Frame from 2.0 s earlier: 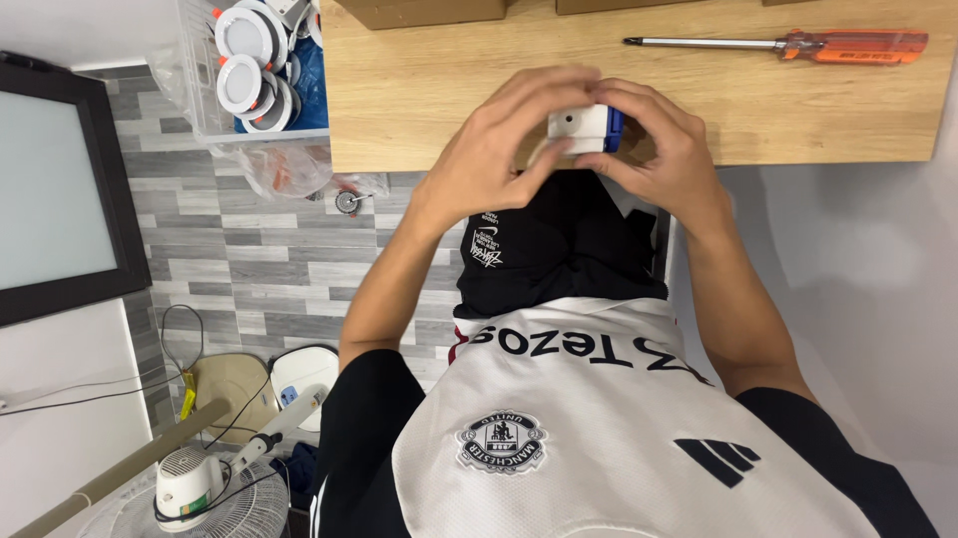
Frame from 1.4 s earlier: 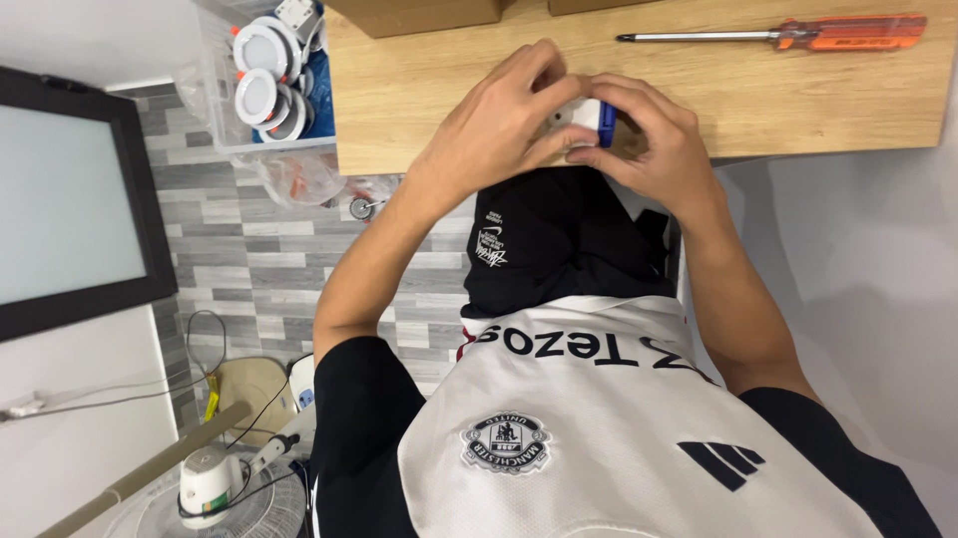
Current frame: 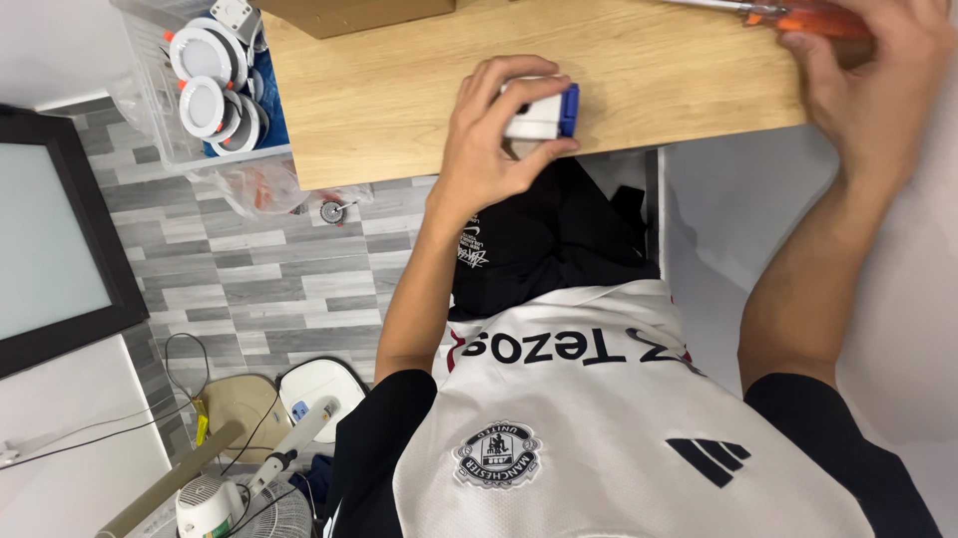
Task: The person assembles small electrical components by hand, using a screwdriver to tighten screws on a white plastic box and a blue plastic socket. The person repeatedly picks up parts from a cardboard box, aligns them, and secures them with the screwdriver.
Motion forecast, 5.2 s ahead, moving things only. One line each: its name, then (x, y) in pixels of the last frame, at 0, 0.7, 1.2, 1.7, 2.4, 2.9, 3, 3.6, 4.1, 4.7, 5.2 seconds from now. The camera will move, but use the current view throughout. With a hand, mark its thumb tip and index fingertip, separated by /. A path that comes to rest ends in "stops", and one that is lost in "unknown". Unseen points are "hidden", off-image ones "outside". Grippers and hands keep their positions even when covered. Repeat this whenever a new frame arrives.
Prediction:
white plastic box with blue socket: (540, 111) (507, 109) stops
orange-handled screwdriver: (748, 9) (696, 142) (691, 135) (682, 140) (681, 145) (679, 147) (678, 149) (679, 146) stops
left hand: (580, 151)/(565, 93) (543, 139)/(530, 89) stops
right hand: (784, 21)/outside (778, 144)/(789, 133) (775, 132)/(780, 124) (755, 144)/(749, 137) (752, 130)/(748, 127) (758, 135)/(741, 133) (754, 130)/(741, 140) (757, 128)/(747, 135) (742, 155)/(750, 130) (734, 158)/(759, 122) (727, 161)/(758, 138)

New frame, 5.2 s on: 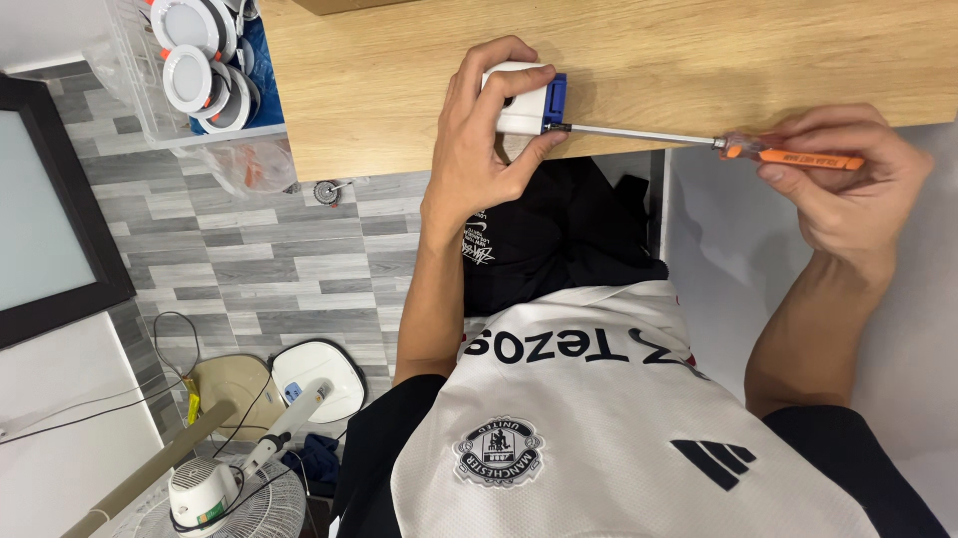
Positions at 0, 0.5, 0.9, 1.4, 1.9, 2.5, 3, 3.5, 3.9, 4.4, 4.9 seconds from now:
orange-handled screwdriver: (713, 142) (714, 144) (711, 148) (711, 149) (714, 143) (761, 135) (781, 124) (767, 130) (751, 137) (732, 136) (723, 141)
left hand: (566, 137)/(551, 84) (559, 138)/(550, 84) (547, 144)/(551, 81) (552, 142)/(550, 81) (552, 139)/(551, 79) (566, 121)/(560, 113) outside (566, 159)/(551, 84) (553, 140)/(554, 110) (577, 151)/(564, 99) (578, 150)/(567, 100)
right hand: (757, 164)/(794, 141) (772, 158)/(795, 140) (796, 141)/(790, 136) (798, 139)/(792, 134) (784, 154)/(790, 140) (831, 167)/(847, 139) (854, 161)/(868, 136) (868, 151)/(863, 135) (850, 148)/(847, 139) (826, 146)/(825, 132) (783, 165)/(796, 140)

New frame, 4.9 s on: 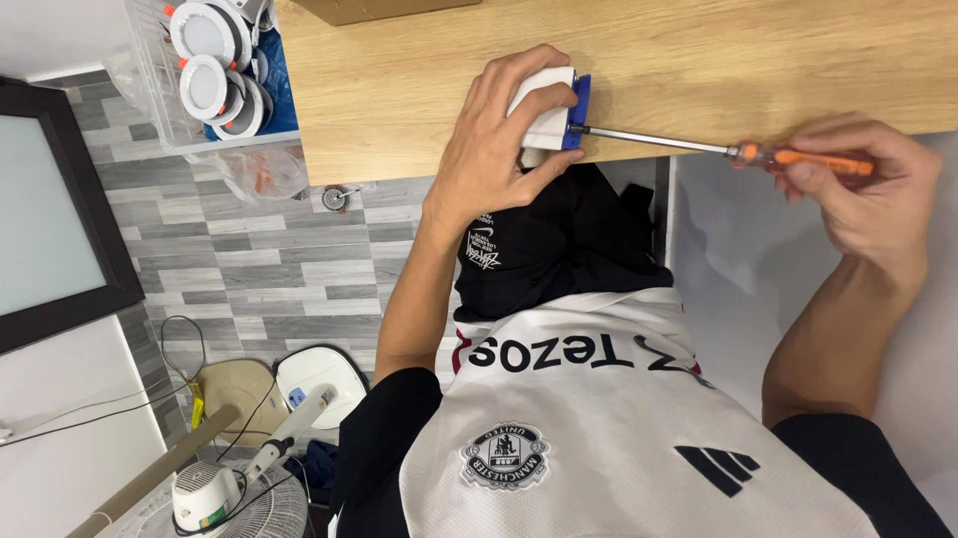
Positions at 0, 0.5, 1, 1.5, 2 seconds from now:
right hand: (787, 172)/(800, 148) (813, 133)/(795, 142) (811, 133)/(796, 138) (836, 134)/(806, 135) (833, 144)/(807, 140)

